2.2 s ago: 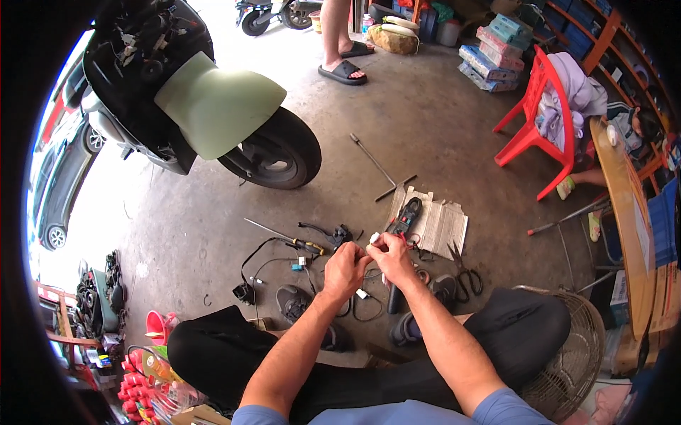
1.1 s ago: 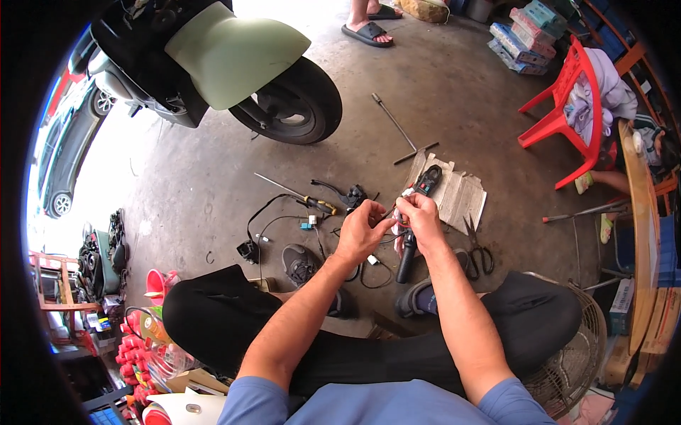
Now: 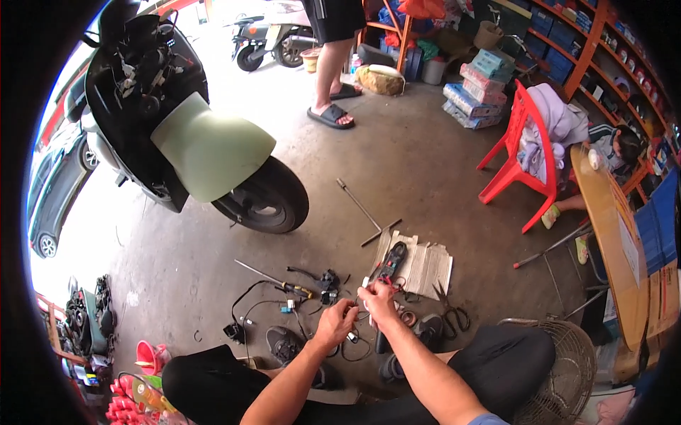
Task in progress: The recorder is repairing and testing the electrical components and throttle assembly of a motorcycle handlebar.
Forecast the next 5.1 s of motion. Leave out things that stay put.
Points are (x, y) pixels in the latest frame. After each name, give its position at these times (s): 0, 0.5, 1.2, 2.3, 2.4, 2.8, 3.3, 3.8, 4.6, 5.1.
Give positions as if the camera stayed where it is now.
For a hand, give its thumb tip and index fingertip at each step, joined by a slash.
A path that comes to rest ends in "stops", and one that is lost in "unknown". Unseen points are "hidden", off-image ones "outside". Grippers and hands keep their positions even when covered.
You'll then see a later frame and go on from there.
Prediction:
black clamp meter with test leads: (393, 260) (393, 260) (393, 260) (393, 260) (393, 260) (393, 260) (393, 260) (392, 256) (336, 258) (388, 284)
small white plastic connector: (366, 282) (362, 285) (364, 287) (361, 289) (349, 288) (338, 302) (338, 302) (338, 302) hidden hidden
left hand: (356, 308)/(354, 311) (356, 308)/(354, 313) (357, 310)/(355, 313) (353, 312)/(358, 317) (345, 315)/(350, 317) (330, 322)/(331, 318) (329, 328)/(324, 320) (332, 340)/(328, 330) (359, 259)/(359, 251) (379, 290)/(379, 283)
right hand: (360, 289)/(363, 294) (356, 292)/(358, 297) (360, 291)/(362, 295) (363, 290)/(364, 291) (377, 285)/(376, 282) (412, 300)/(411, 296) (403, 286)/(403, 285) (382, 267)/(403, 266) (371, 276)/(369, 243) (388, 310)/(396, 276)

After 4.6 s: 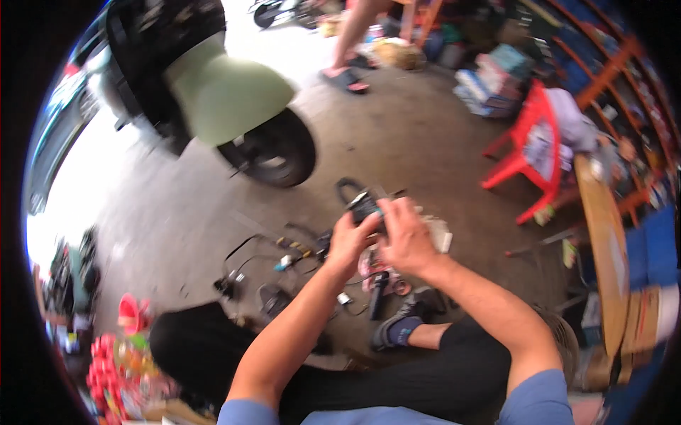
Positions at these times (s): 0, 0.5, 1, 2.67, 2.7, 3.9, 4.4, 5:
black clamp meter with test leads: (364, 207) (421, 241) (421, 245) (391, 221) (392, 221) (382, 211) (301, 175) (325, 191)
left hand: (374, 216)/(372, 210) (388, 251)/(389, 245) (392, 253)/(390, 251) (345, 210)/(366, 211) (346, 209)/(367, 210) (360, 199)/(383, 202) (308, 167)/(337, 164) (322, 183)/(344, 182)
right hand: (384, 235)/(387, 201) (396, 272)/(408, 239) (399, 275)/(410, 241) (433, 233)/(429, 234) (433, 234)/(428, 233) (466, 197)/(447, 195) (457, 134)/(435, 110) (393, 163)/(387, 169)

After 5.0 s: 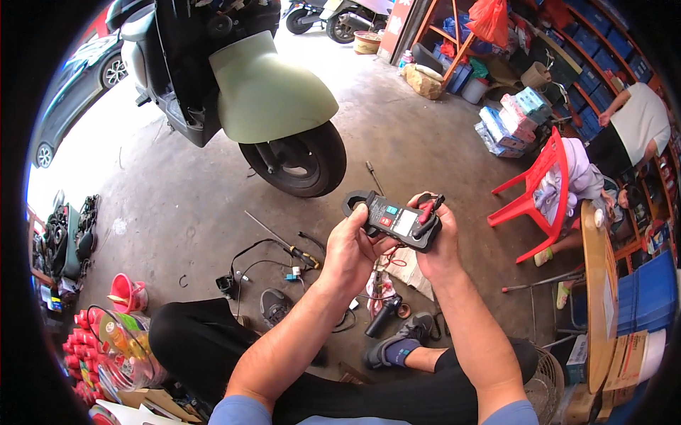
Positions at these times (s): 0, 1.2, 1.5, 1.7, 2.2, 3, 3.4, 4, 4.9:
black clamp meter with test leads: (395, 220) (348, 168) (349, 174) (360, 179) (368, 183) (340, 174) (346, 173) (383, 197) (386, 189)
left hand: (360, 205)/(379, 206) (305, 177)/(326, 167) (307, 177)/(324, 170) (319, 178)/(336, 176) (327, 182)/(349, 180) (302, 178)/(318, 173) (307, 175)/(328, 171) (346, 197)/(358, 189) (349, 183)/(370, 179)
right hand: (429, 197)/(422, 201) (375, 283)/(351, 281) (384, 278)/(373, 268) (394, 266)/(391, 254) (364, 216)/(379, 203) (429, 241)/(427, 241) (423, 239)/(420, 232) (371, 234)/(365, 235) (401, 223)/(395, 225)

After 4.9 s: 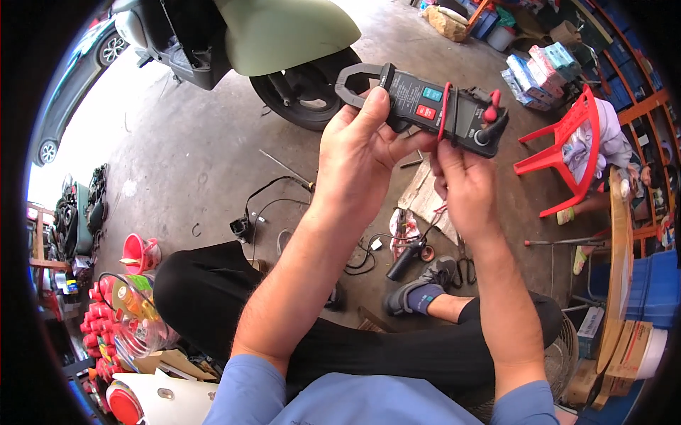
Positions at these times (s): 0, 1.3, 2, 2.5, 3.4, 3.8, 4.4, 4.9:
black clamp meter with test leads: (426, 104) (442, 155) (431, 229) (421, 227) (445, 233) (463, 233) (480, 231) (474, 226)
cardboard clamp meter box: (426, 197) (426, 197) (426, 197) (426, 197) (426, 197) (467, 190) (452, 157) (463, 190)
left hand: (384, 91)/(408, 89) (416, 131)/(425, 136) (434, 199)/(433, 202) (420, 215)/(409, 202) (437, 217)/(441, 206) (423, 189)/(416, 182) (487, 167)/(484, 159) (433, 197)/(432, 190)
right hand: (440, 146)/(433, 149) (460, 192)/(454, 203) (442, 217)/(447, 206) (422, 201)/(413, 213) (457, 226)/(450, 223) (472, 228)/(467, 227) (492, 229)/(486, 227) (479, 221)/(480, 222)

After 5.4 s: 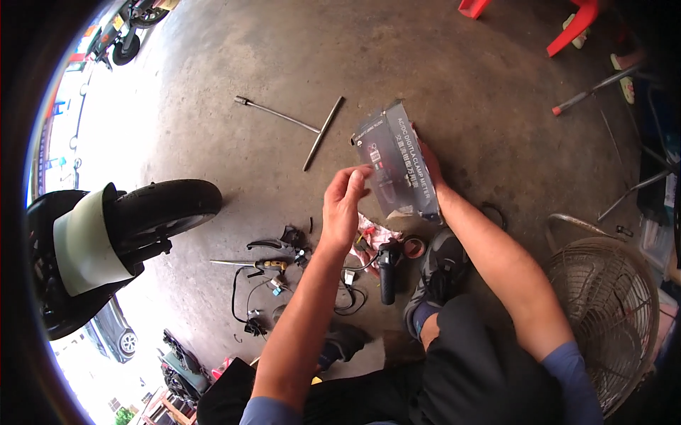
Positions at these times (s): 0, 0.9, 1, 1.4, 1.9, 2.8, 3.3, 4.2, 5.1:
cardboard clamp meter box: (398, 165) (393, 159) (394, 160) (395, 150) hidden hidden hidden hidden hidden
left hand: (367, 182)/(367, 175) (399, 168)/(370, 166) (403, 167)/(375, 166) (407, 165)/(398, 158) (345, 231)/(355, 210) (283, 268)/(285, 262) (332, 279)/(324, 274) (337, 285)/(333, 280) (329, 280)/(331, 279)
right hand: (392, 157)/(399, 150) (425, 151)/(432, 148) (419, 151)/(427, 151) (418, 184)/(415, 162) unknown

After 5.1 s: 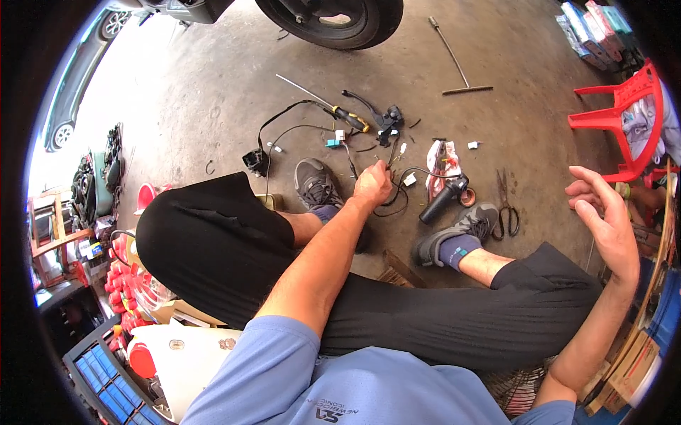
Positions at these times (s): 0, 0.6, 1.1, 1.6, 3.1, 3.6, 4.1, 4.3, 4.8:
black throttle grip assembly: (444, 200) (444, 200) (444, 200) (443, 199) (439, 175) (423, 195) (417, 213) (416, 209) (433, 188)
black wiring cable with connectors: (389, 193) (385, 197) (386, 198) (388, 198) (381, 198) (370, 193) (373, 196) (371, 194) (371, 188)
small black switch piece: (384, 138) (384, 138) (384, 138) (384, 138) (384, 138) (384, 138) (384, 138) (385, 138) (461, 130)
left hand: (391, 171)/(385, 174) (406, 193)/(401, 193) (397, 188)/(391, 186) (395, 197)/(391, 193) (407, 160)/(403, 158) (434, 196)/(432, 175) (427, 223)/(421, 198) (429, 220)/(420, 196) (447, 196)/(446, 173)
right hand: (581, 207)/(574, 173) (577, 205)/(571, 171) (564, 202)/(557, 173) (460, 193)/(466, 201) (441, 184)/(439, 170) (433, 209)/(426, 197) (420, 146)/(419, 141) (395, 139)/(395, 128) (472, 127)/(473, 124)

